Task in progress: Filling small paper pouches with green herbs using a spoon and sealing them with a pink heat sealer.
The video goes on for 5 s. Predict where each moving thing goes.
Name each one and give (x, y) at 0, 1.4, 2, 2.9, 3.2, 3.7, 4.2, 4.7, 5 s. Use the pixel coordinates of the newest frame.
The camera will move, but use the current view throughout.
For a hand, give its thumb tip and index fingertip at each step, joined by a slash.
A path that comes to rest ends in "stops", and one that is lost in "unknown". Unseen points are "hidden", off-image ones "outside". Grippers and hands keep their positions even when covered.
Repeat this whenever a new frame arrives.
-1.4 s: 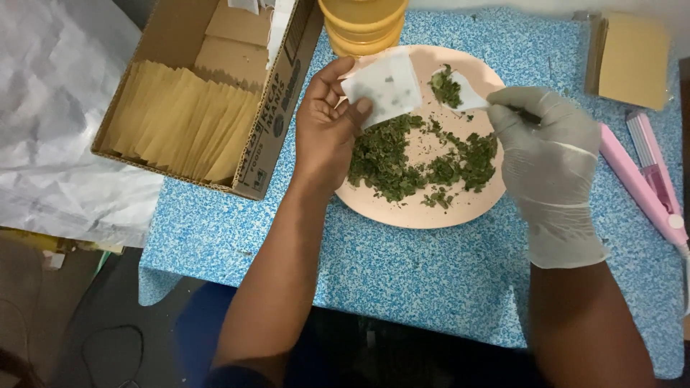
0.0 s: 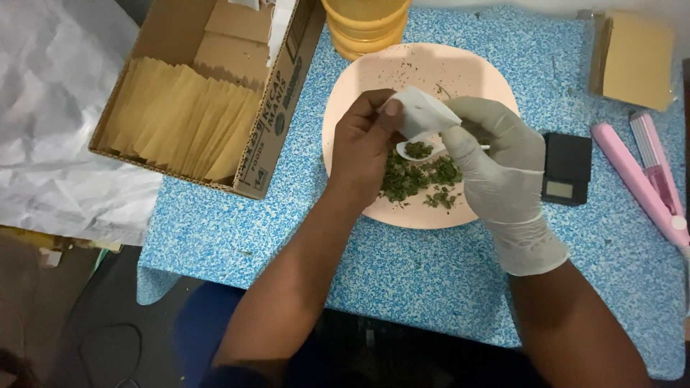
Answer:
small white paper pouch: (424, 112) (430, 123) (419, 122) (420, 127) (419, 126) (414, 128) (411, 122) (430, 130) (459, 156)
left hand: (392, 100)/(402, 98) (426, 119)/(424, 125) (420, 123)/(417, 112) (420, 124)/(426, 124) (425, 127)/(418, 117) (422, 122)/(418, 108) (420, 119)/(414, 107) (428, 125)/(429, 108) (460, 150)/(461, 147)
right hand: (443, 121)/(451, 95) (465, 114)/(463, 93) (631, 168)/(614, 140) (597, 195)/(588, 174) (603, 195)/(592, 170) (613, 194)/(610, 169) (620, 193)/(622, 166) (569, 182)/(578, 155) (496, 190)/(506, 152)

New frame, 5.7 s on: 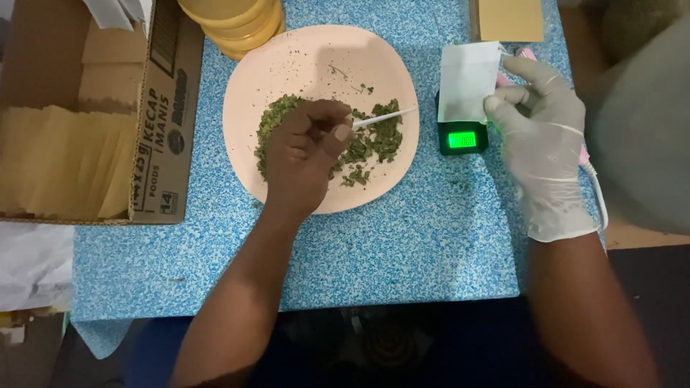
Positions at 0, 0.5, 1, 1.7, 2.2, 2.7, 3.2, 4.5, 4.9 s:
small white paper pouch: (468, 83) (464, 92) (461, 95) (461, 95) (461, 95) (461, 95) (461, 95) (329, 116) (324, 128)
pink heat sealer: (523, 67) (523, 67) (523, 67) (540, 100) (540, 99) (528, 117) stops
left hand: (346, 129)/(345, 113) (347, 129)/(346, 114) (346, 130)/(347, 116) (346, 129)/(346, 119) (347, 130)/(348, 117) (345, 129)/(346, 116) (339, 125)/(340, 111) (339, 136)/(301, 85) (342, 143)/(330, 94)
right hand: (491, 104)/(504, 59) (487, 104)/(501, 69) (525, 86)/(530, 68) (534, 110)/(548, 95) (554, 104)/(560, 84) (533, 76)/(531, 72) (473, 52)/(452, 43) (364, 100)/(327, 58) (340, 96)/(314, 62)

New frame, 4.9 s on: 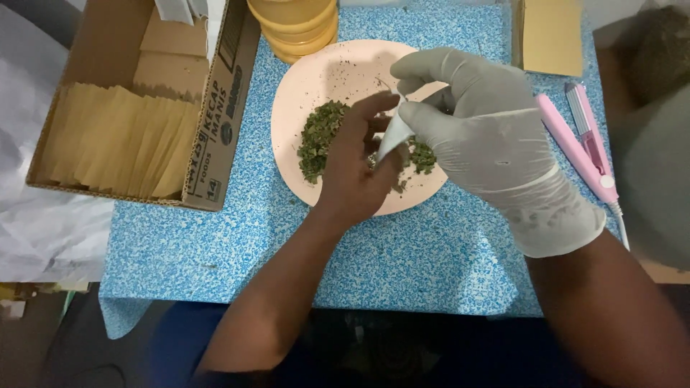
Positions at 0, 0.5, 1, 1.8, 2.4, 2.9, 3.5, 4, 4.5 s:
small white paper pouch: (395, 131) (394, 128) (405, 143) (389, 123) (405, 116) (342, 104) (355, 113) (372, 129) (376, 136)
white plastic spoon: (415, 132) (415, 132) (415, 132) hidden hidden (385, 141) (418, 103) (433, 92) (432, 101)
left hand: (401, 148)/(397, 101) (395, 136)/(411, 111) (403, 145)/(417, 143) (386, 122)/(380, 107) (396, 126)/(395, 103) (328, 98)/(331, 94) (341, 107)/(330, 127) (358, 119)/(340, 140) (361, 117)/(376, 122)
right hand: (414, 103)/(394, 70) (379, 128)/(380, 93) (407, 116)/(393, 85) (414, 141)/(423, 98) (420, 134)/(432, 94) (401, 134)/(402, 123) (432, 95)/(429, 111) (456, 85)/(456, 83) (454, 90)/(455, 90)

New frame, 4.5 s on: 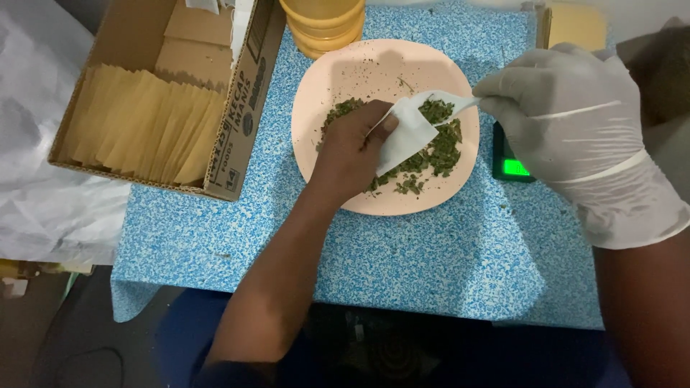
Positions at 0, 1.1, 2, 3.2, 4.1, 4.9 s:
small white paper pouch: (404, 135) (405, 139) (407, 139) (408, 137) (393, 108) (404, 101)
white plastic spoon: (460, 103) (460, 105) (460, 100) (462, 100) (445, 116) (417, 144)
left hand: (390, 115)/(402, 121) (397, 122)/(379, 145) (397, 120)/(380, 144) (398, 120)/(381, 142) (378, 102)/(369, 115) (396, 102)/(390, 76)
right hand: (485, 93)/(485, 94) (487, 91)/(487, 96) (487, 95)/(487, 93) (491, 96)/(487, 92) (453, 119)/(455, 120) (430, 94)/(435, 81)

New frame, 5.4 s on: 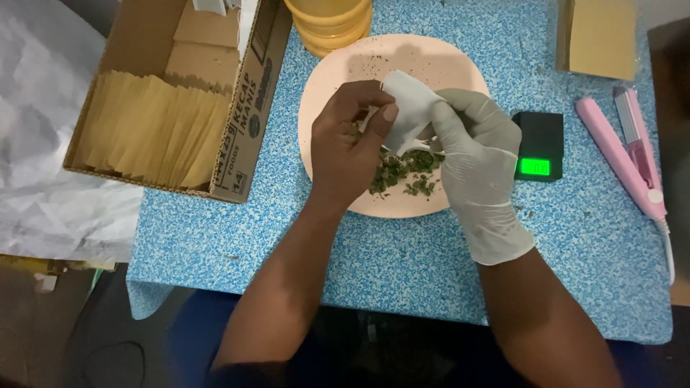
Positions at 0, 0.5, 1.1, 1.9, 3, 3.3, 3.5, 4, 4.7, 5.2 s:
small white paper pouch: (409, 110) (408, 114) (400, 122) (404, 121) (400, 117) (399, 115) (402, 112) (404, 111) (397, 195) (397, 198)
left hand: (387, 102)/(387, 95) (383, 108)/(377, 83) (365, 96)/(379, 88) (388, 112)/(386, 89) (383, 112)/(378, 81) (385, 111)/(377, 80) (391, 112)/(380, 82) (385, 116)/(372, 83) (374, 212)/(356, 166) (378, 214)/(381, 203)
right hand: (434, 103)/(434, 100) (437, 101)/(433, 99) (435, 104)/(432, 99) (438, 103)/(437, 96) (416, 121)/(434, 85) (416, 123)/(438, 85) (417, 120)/(440, 81) (421, 123)/(446, 82) (413, 202)/(433, 164) (416, 204)/(427, 183)

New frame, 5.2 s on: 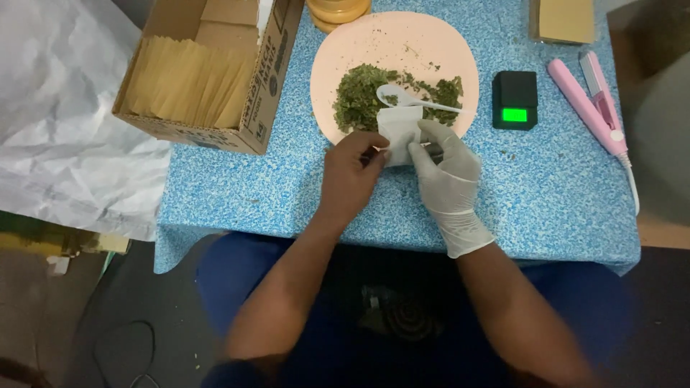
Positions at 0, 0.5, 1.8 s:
left hand: (384, 148)/(387, 138) (383, 150)/(387, 139) (382, 155)/(384, 152)
right hand: (416, 140)/(424, 121) (414, 139)/(413, 130) (410, 148)/(412, 142)

